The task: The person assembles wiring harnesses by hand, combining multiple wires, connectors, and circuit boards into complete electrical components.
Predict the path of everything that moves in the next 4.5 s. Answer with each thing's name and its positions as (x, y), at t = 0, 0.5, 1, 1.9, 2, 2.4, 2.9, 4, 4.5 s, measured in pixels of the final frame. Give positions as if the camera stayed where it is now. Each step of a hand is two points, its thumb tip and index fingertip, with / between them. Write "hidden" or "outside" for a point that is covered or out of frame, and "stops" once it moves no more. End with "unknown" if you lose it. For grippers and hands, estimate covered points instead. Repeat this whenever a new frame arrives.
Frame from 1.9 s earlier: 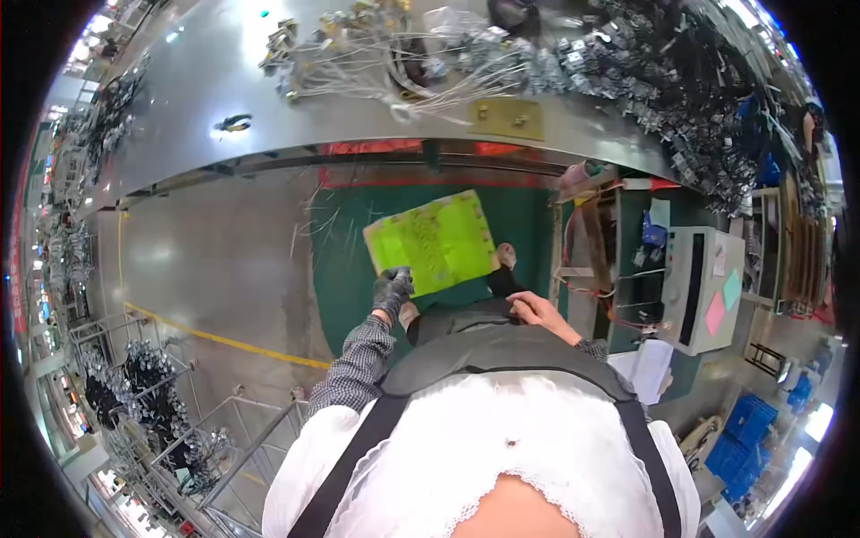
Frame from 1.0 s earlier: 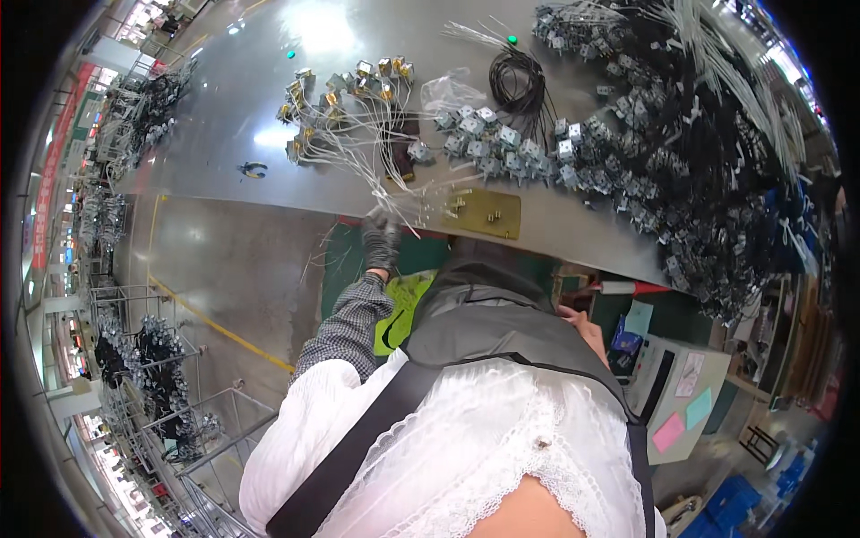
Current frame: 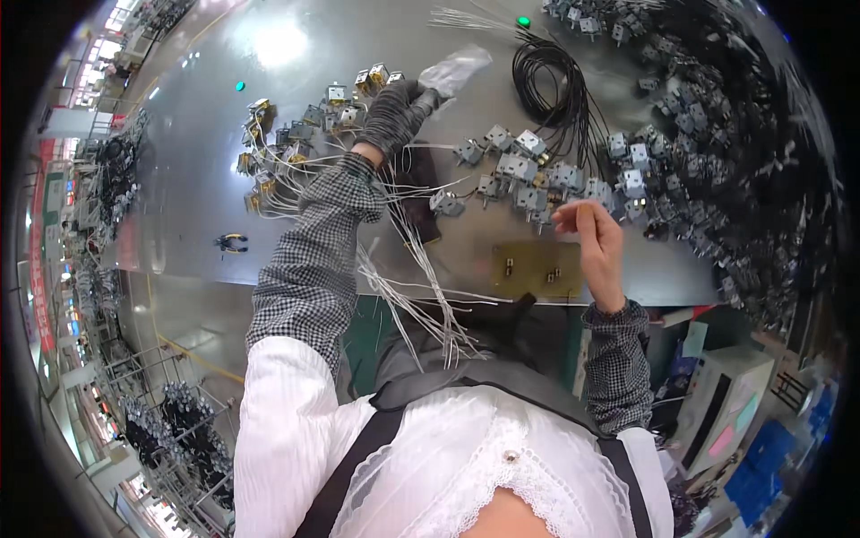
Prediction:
clear plastic glove: (453, 73) (487, 173) (477, 190) (548, 148) (545, 159) (575, 213) (561, 221) hidden hidden
left hand: (432, 95)/(423, 99) (437, 197)/(448, 184) (487, 262)/(484, 250) (556, 248)/(548, 218) (541, 237)/(538, 217) (556, 278)/(553, 259) (546, 314)/(556, 298) (403, 171)/(401, 169) (380, 181)/(390, 177)
right hand: (581, 207)/(562, 214) (505, 219)/(525, 185) (501, 258)/(491, 244) (563, 221)/(551, 182) (582, 210)/(563, 172) (636, 227)/(583, 176) (605, 196)/(574, 154) (555, 205)/(535, 194) (438, 220)/(443, 201)

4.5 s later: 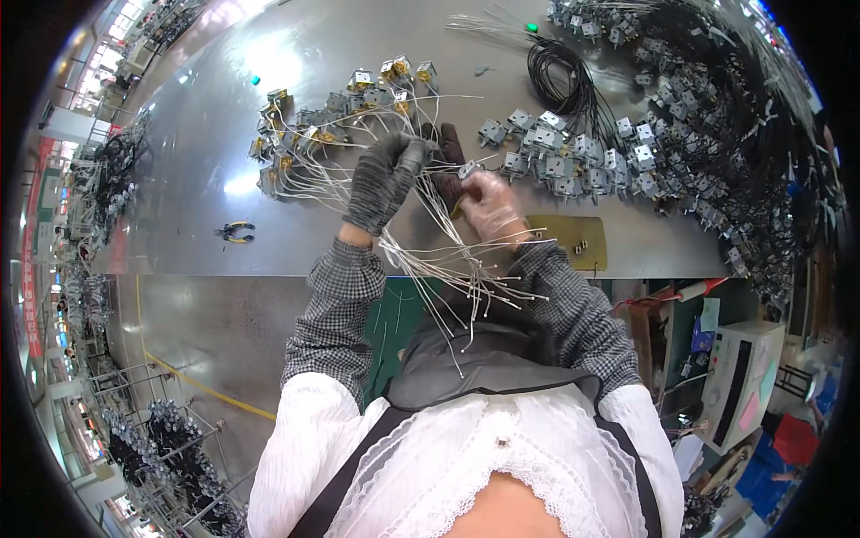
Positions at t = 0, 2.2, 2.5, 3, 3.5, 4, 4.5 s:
dark maroon work glove: (445, 168) (626, 175) (633, 167) hidden hidden hidden hidden
coiled black wire bundle with metal connectors: (559, 114) (559, 114) (559, 114) (559, 114) (568, 103) (668, 77) (656, 118)
white wire bundle with brass connectors: (306, 159) (306, 159) (306, 159) (306, 159) (322, 149) (325, 148) (315, 162)
left hand: (417, 144)/(424, 144) (596, 263)/(616, 240) (602, 279)/(629, 253) (396, 172)/(402, 166) (387, 229)/(393, 226) (384, 223)/(390, 219) (358, 234)/(342, 209)
right hand: (462, 199)/(466, 182) (616, 141)/(577, 112) (631, 141)/(617, 103) (570, 71)/(604, 68) (572, 74)/(580, 69) (687, 38)/(710, 49) (680, 61)/(700, 60)

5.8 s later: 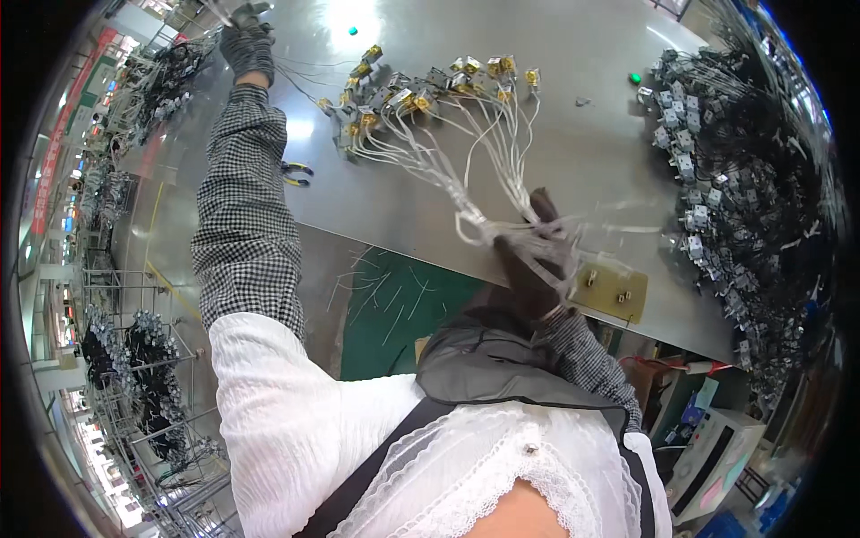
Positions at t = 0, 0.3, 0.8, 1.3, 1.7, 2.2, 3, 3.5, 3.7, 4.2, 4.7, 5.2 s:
white wire bundle with brass connectors: (508, 141) (515, 91) (580, 119) (596, 140) (577, 145) (596, 139) (621, 134) (642, 126) (670, 156) (615, 166) (551, 149) (522, 160)
white wire bundle with brass connectors: (400, 134) (405, 115) (500, 157) (505, 168) (505, 162) (510, 153) (447, 125) (418, 116) (406, 110) (420, 76) (401, 47) (401, 47)
left hand: (257, 7)/(265, 9) (219, 8)/(242, 4) outside outside (569, 14)/outside outside outside outside outside outside outside outside
right hand: (512, 235)/(536, 199) (582, 70)/(558, 79) outside outside (579, 9)/outside (606, 23)/(569, 15) (764, 89)/(750, 77) (756, 101)/(763, 85) (759, 81)/(771, 74) (729, 32)/(700, 25) outside (497, 18)/outside

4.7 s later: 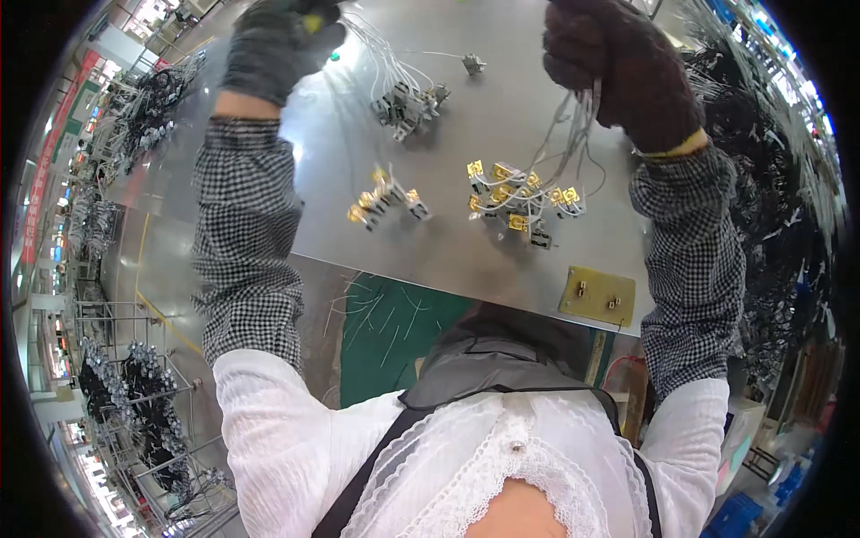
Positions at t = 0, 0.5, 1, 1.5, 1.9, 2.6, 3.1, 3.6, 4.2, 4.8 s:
white wire bundle with brass connectors: (537, 175) (513, 185) (504, 184) (515, 166) (521, 147) (557, 151) (559, 156) (574, 172) (569, 176) (584, 187)
left hand: outside outside (548, 63)/(556, 57) (482, 53)/(522, 79) (487, 64)/(521, 87) (527, 122)/(546, 143) (520, 90)/(550, 122) (540, 90)/(564, 124) (557, 107)/(570, 135) (568, 95)/(591, 131)
right hand: (651, 1)/(620, 26) (488, 58)/(497, 27) (478, 100)/(498, 50) (592, 31)/(578, 31) outside outside unknown

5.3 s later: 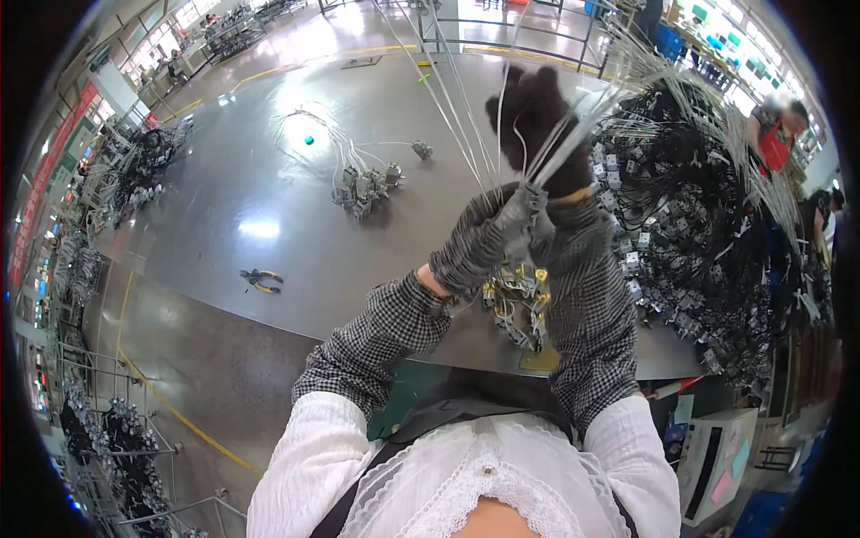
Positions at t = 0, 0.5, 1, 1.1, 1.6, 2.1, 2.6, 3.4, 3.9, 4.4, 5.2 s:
white wire bundle with brass connectors: (517, 262) (514, 263) (512, 269) (510, 265) (518, 270) (526, 284) (527, 285) (542, 288) (536, 286) (524, 283) (415, 252)
left hand: (525, 187)/(545, 204) (546, 197)/(559, 203) (533, 202)/(555, 205) (532, 200)/(548, 209) (557, 192)/(560, 214) (568, 202)/(574, 207) (557, 214)/(564, 212) (570, 212)/(567, 211) (560, 220)/(565, 210) (530, 187)/(536, 189) (549, 240)/(540, 220)
right hand: (567, 84)/(520, 73) (596, 72)/(566, 97) (576, 105)/(570, 103) (643, 114)/(631, 111) (523, 83)/(541, 62) (553, 50)/(556, 22) (551, 145)/(545, 109) (572, 101)/(592, 103) (563, 134)/(541, 117) (629, 87)/(632, 69) (610, 247)/(597, 218)

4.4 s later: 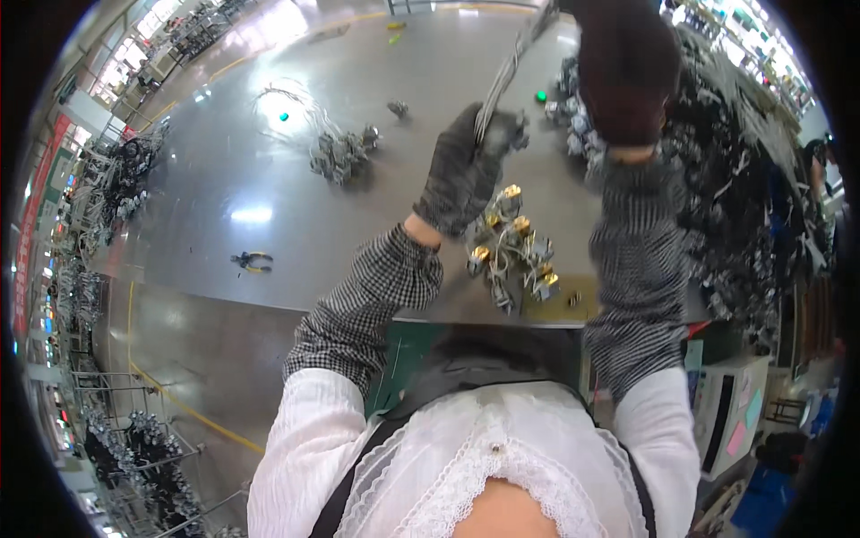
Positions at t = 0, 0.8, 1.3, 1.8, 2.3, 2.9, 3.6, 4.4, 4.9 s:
white wire bundle with brass connectors: (508, 222) (394, 207) (411, 242) (393, 241) (441, 238) (466, 232) (477, 221) stops
black wire bundle with metal connectors: hidden hidden hidden hidden (594, 123) (594, 123) (594, 123) (583, 109) (589, 93)
left hand: (503, 121)/(511, 125) (534, 178)/(522, 158) (521, 260)/(513, 250) (496, 262)/(494, 240) (492, 157)/(495, 152) (478, 173)/(460, 153) (523, 177)/(515, 138) (616, 104)/(613, 93) (610, 75)/(608, 72)
right hand: outside (600, 180)/(582, 152) (518, 179)/(513, 161) (497, 188)/(518, 164) (572, 283)/(575, 272) (570, 287)/(571, 281) (575, 272)/(577, 263) (633, 267)/(634, 255) (697, 243)/(703, 239)

